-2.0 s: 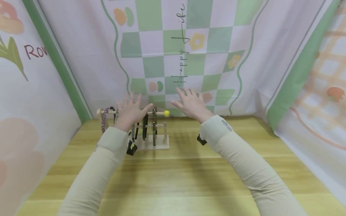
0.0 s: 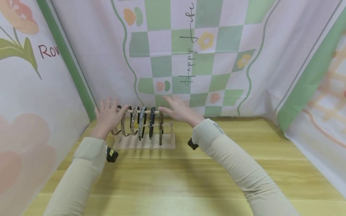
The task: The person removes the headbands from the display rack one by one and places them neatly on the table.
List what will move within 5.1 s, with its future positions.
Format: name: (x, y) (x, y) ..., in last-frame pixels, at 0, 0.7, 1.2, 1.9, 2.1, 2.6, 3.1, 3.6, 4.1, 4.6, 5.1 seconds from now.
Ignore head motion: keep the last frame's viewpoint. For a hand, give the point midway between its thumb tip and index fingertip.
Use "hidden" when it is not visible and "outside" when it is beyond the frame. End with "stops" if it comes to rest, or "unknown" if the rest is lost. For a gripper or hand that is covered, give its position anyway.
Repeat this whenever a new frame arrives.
brown toothed headband: (161, 127) (161, 127) (161, 125) (161, 124) (159, 123) (164, 122) (165, 118) (169, 112) (176, 110) (187, 110) (197, 113)
left hand: (128, 100) (119, 103) (117, 104) stops
right hand: (168, 101) (165, 107) (164, 110) (165, 114) (166, 114) (168, 111) (170, 106) (176, 100) (187, 96) (200, 98) (211, 104)

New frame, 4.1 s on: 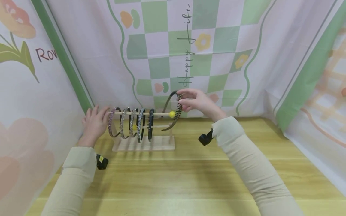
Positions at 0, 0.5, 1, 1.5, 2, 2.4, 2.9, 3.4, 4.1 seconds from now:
brown toothed headband: (175, 111) (185, 111) (195, 114) (200, 123) (201, 128) (200, 131) (197, 135) (194, 136) (193, 137)
right hand: (185, 97) (198, 99) (210, 104) (214, 115) (215, 123) (214, 126) (213, 133) (210, 140) (205, 141)

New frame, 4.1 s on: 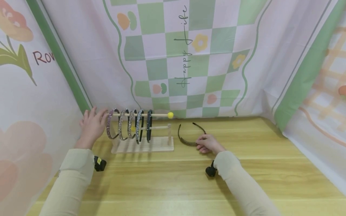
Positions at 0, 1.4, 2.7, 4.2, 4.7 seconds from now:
right hand: (204, 142) (195, 115) (168, 103) (153, 115) (155, 114)

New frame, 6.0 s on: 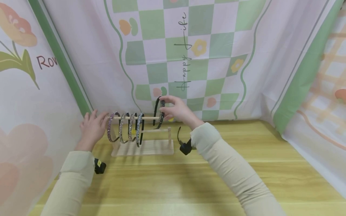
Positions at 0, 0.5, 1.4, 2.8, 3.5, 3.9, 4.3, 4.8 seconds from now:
black toothed headband with dark gems: (159, 112) (167, 108) (183, 106) (217, 111) (226, 120) (226, 124) (226, 128) (225, 132)
right hand: (167, 104) (175, 100) (194, 96) (230, 103) (239, 111) (239, 115) (240, 120) (240, 127)

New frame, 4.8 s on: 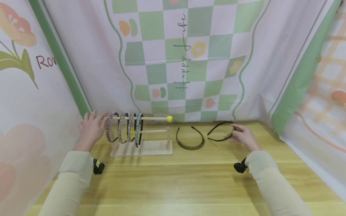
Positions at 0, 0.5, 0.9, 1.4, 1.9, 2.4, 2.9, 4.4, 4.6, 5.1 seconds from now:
black toothed headband with dark gems: (223, 132) (223, 135) (221, 136) (221, 138) (220, 138) (220, 139) (224, 140) stops
right hand: (239, 128) (237, 135) (234, 140) (229, 144) (228, 144) (229, 141) (226, 132) (193, 110) (188, 109) (175, 108)

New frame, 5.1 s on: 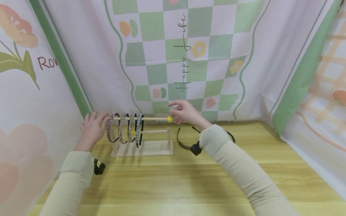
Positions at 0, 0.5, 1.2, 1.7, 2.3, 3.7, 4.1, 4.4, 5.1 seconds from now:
black headband with silver-blue rhinestones: (139, 131) (139, 131) (139, 131) (139, 131) (139, 131) (152, 118) (159, 114) (165, 112) (175, 109)
right hand: (176, 109) (163, 113) (151, 117) (145, 119) (143, 119) (160, 109) (169, 106) (174, 104) (185, 101)

